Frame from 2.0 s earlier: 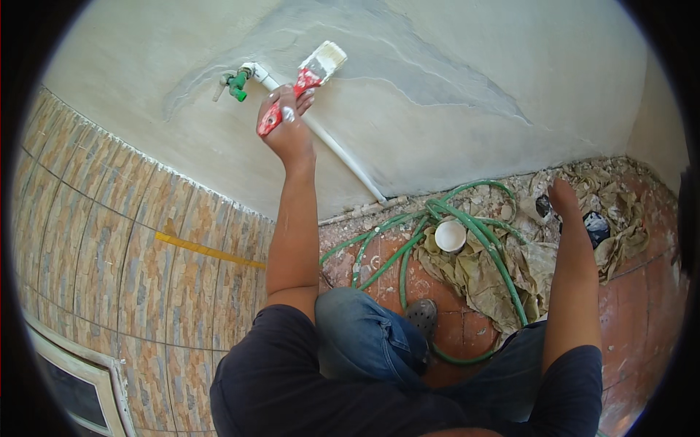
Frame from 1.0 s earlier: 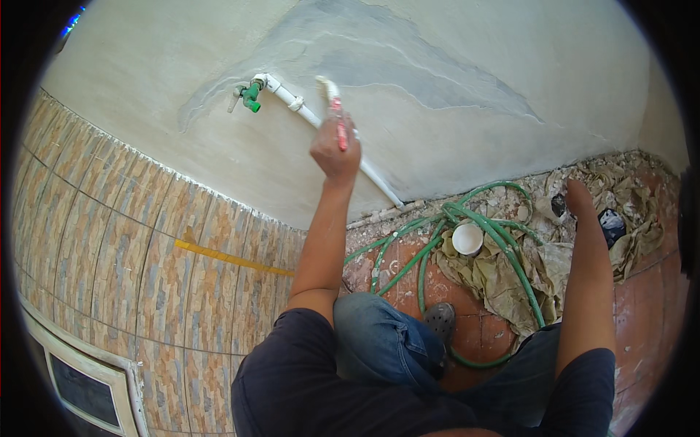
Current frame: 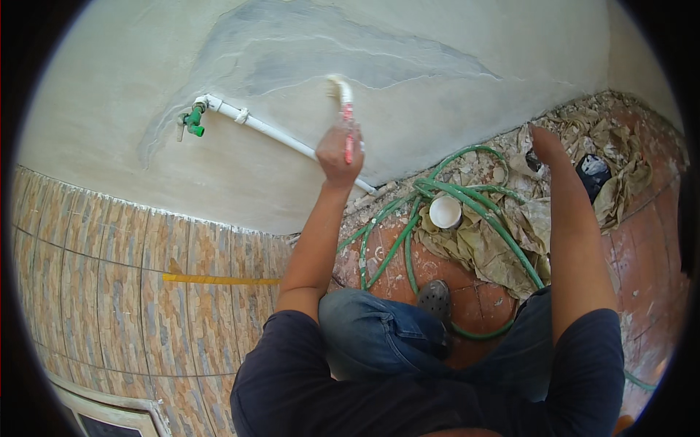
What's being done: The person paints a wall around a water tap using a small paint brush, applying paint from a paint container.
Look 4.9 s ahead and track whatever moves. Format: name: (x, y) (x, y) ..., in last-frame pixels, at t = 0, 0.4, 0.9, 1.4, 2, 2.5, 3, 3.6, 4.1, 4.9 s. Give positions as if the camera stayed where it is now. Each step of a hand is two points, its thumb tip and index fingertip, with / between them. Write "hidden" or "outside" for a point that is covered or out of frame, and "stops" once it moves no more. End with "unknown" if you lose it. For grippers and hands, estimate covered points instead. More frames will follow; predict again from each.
red-handled paint brush: (347, 115) (380, 128) (323, 101) (359, 103) (430, 187) (438, 209) (417, 203) (420, 196) stops
left hand: (356, 129)/(351, 125) (381, 141)/(381, 137) (317, 114)/(312, 110) (354, 115)/(351, 109) (427, 181)/(425, 181) (441, 215)/(439, 210) (408, 191)/(408, 190) (416, 192)/(416, 193) (423, 194)/(421, 194) (425, 195)/(423, 194)
right hand: (535, 137)/(534, 131) (539, 143)/(540, 141) (528, 139)/(531, 135) (525, 124)/(522, 119) (536, 136)/(542, 127) (532, 128)/(543, 120) (533, 128)/(540, 121) (525, 127)/(533, 127) (539, 148)/(538, 145) (534, 147)/(540, 145)

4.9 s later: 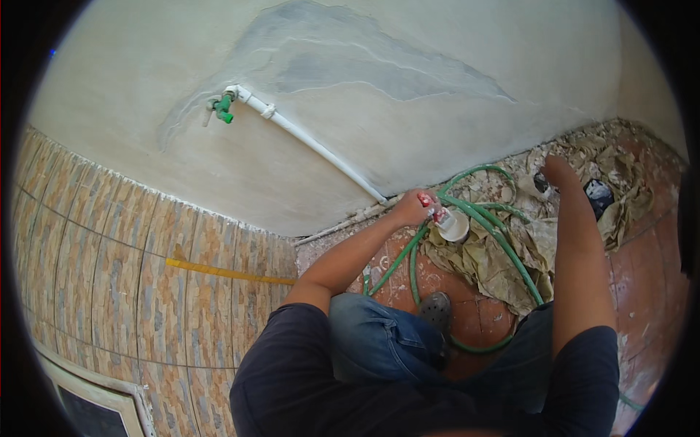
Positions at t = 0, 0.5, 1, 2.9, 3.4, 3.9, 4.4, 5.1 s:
red-handled paint brush: (435, 211) (436, 210) (432, 207) (405, 202) (380, 195) (339, 172) (373, 183) (382, 191)
left hand: (437, 207)/(434, 206) (435, 211)/(433, 207) (431, 199)/(430, 200) (388, 192)/(393, 196) (359, 196)/(367, 196) (324, 176)/(331, 175) (357, 178)/(363, 183) (375, 183)/(377, 186)

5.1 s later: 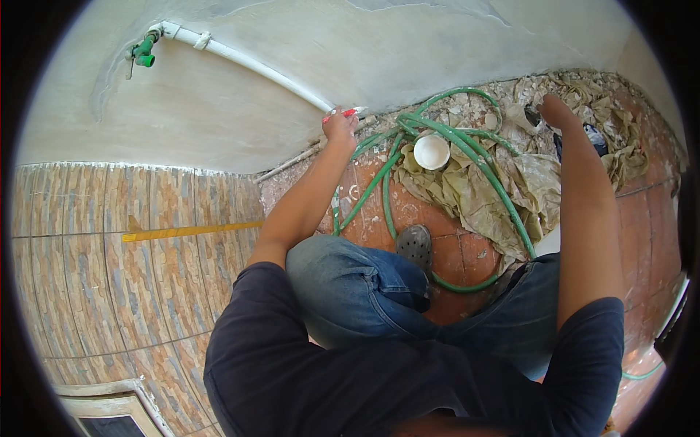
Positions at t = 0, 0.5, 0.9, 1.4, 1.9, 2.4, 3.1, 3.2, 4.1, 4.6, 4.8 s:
red-handled paint brush: (347, 114) (286, 79) (346, 107) (241, 64) (267, 62) (284, 81) (266, 76) (260, 74) (223, 55) (231, 50) (257, 45)
left hand: (338, 105)/(341, 109) (265, 80)/(276, 82) (337, 99)/(339, 103) (224, 77)/(232, 73) (245, 65)/(256, 64) (262, 79)/(277, 76) (250, 74)/(259, 71) (248, 74)/(257, 71) (224, 62)/(219, 61) (257, 57)/(246, 49) (283, 58)/(274, 50)

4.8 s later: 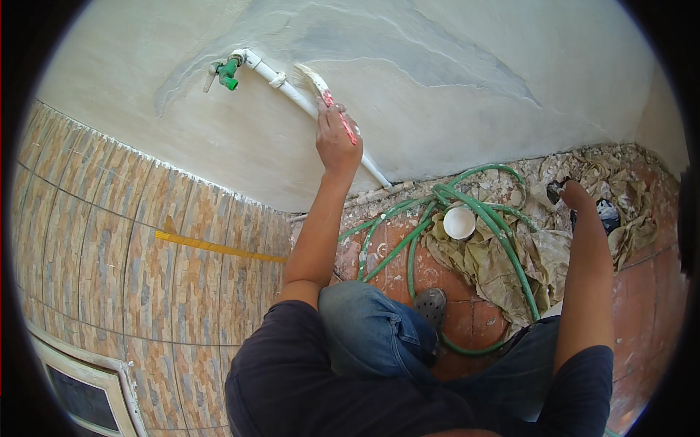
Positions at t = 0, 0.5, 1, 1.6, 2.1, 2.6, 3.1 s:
red-handled paint brush: (328, 101) (311, 106) (409, 194) (316, 95) (412, 180) (368, 104) (409, 151)
left hand: (348, 118)/(342, 108) (331, 124)/(328, 114) (409, 190)/(414, 184) (326, 117)/(327, 109) (409, 184)/(413, 178) (366, 125)/(368, 120) (404, 161)/(409, 157)

